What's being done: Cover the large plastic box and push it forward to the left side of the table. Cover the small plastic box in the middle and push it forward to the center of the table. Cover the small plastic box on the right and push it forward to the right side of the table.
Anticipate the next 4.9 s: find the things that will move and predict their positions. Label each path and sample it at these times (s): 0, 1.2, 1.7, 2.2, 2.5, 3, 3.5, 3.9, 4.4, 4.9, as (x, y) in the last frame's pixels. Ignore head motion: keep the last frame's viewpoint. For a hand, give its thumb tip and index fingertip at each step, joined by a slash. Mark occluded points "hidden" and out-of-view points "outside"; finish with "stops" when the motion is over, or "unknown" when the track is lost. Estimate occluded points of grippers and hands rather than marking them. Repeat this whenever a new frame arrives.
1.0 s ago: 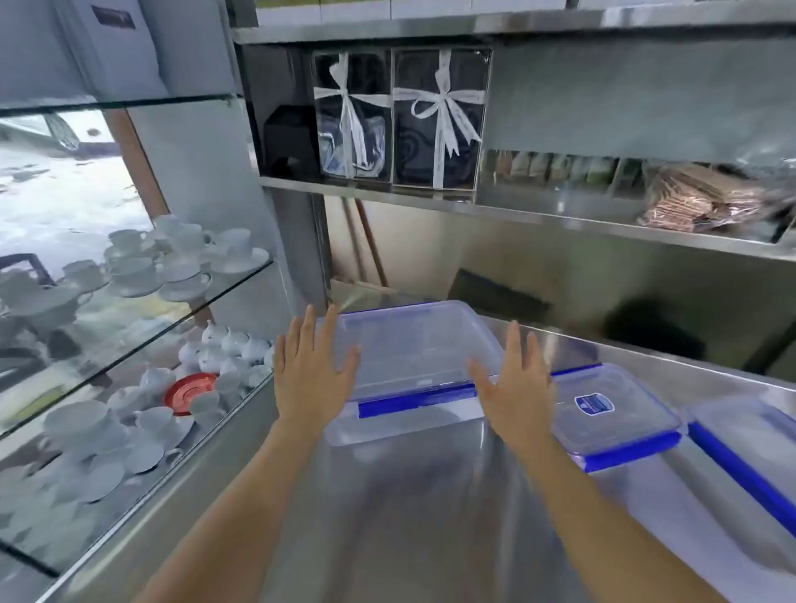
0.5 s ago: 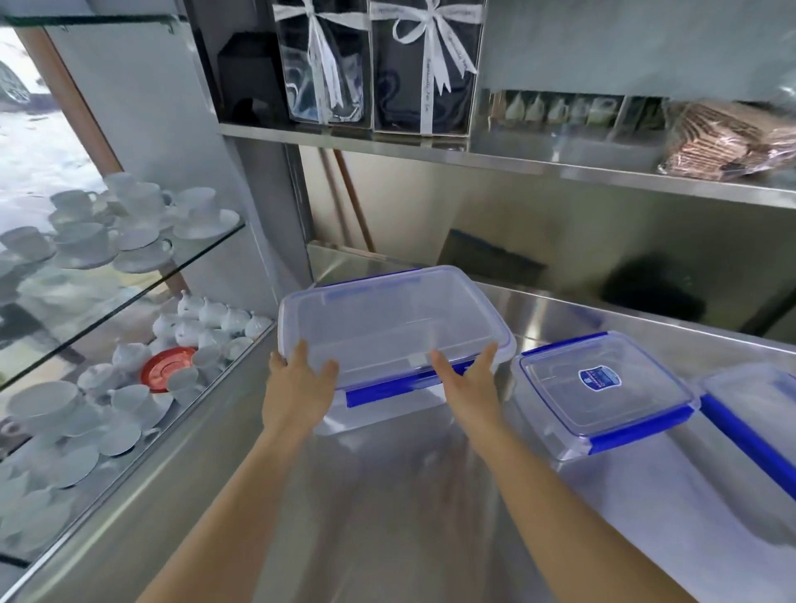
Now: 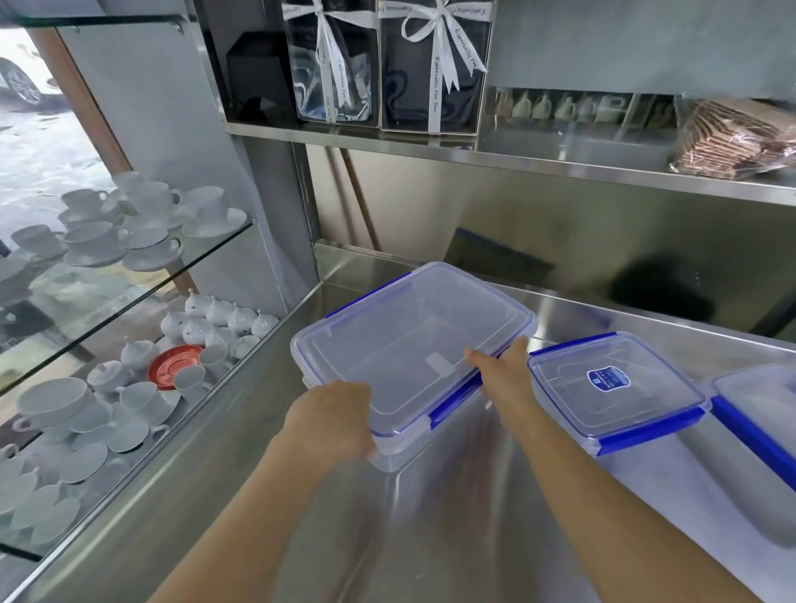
large clear plastic box with blue clips: (413, 354) (440, 363) (416, 359) stops
small clear plastic box with blue label: (612, 390) (612, 390) (612, 390) (618, 390) (617, 389) (664, 406) stops
small unlabeled clear plastic box with blue clips: (764, 426) (764, 426) (764, 426) (764, 426) (764, 426) (764, 426) (764, 426) (764, 426) (785, 449) outside
left hand: (372, 437)/(358, 407) (438, 386)/(423, 348) (548, 366)/(538, 346) (592, 390)/(561, 343) (597, 389)/(566, 351) (650, 416)/(619, 386) (658, 421)/(623, 385) (756, 416)/(737, 382) outside outside
right hand: (462, 350)/(499, 334) (491, 350)/(502, 334) (621, 372)/(627, 369) (619, 412)/(675, 402) (624, 422)/(662, 396) (715, 426)/(721, 407) (722, 417)/(714, 400) outside outside outside

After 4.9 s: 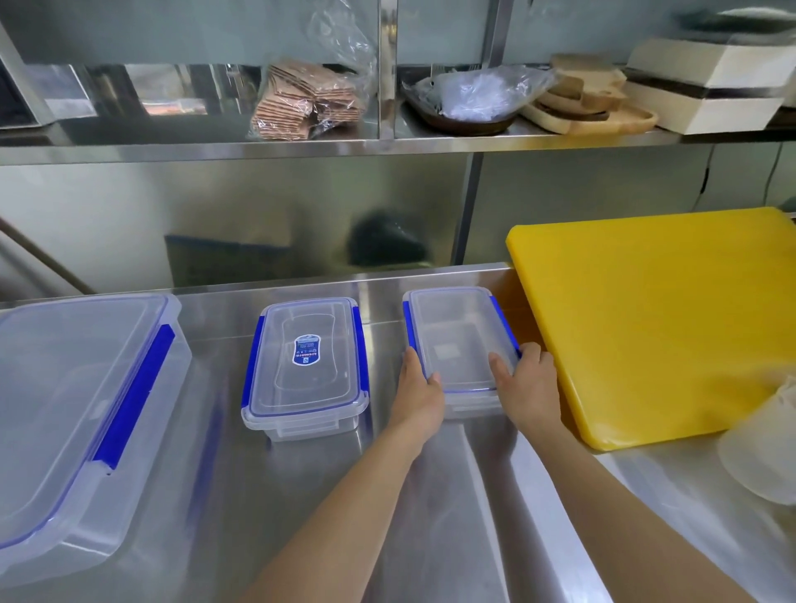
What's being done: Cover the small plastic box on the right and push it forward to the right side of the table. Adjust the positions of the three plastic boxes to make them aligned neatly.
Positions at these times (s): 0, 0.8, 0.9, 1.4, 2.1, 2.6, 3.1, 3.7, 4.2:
large clear plastic box with blue clips: (65, 426) (65, 426) (65, 426) (60, 425) (84, 426) (49, 433) stops
left hand: (434, 368)/(408, 341) (115, 321)/(113, 306) (9, 354)/outside outside outside (119, 379)/(85, 337) (288, 408)/(254, 370) (281, 410)/(251, 375) (278, 413)/(245, 377)
right hand: (493, 351)/(516, 350) (227, 374)/(256, 357) (141, 405)/(198, 367) outside/(92, 409) (58, 513)/(112, 435) (280, 394)/(293, 382) (330, 394)/(344, 363) (321, 398)/(338, 369) (316, 397)/(339, 366)

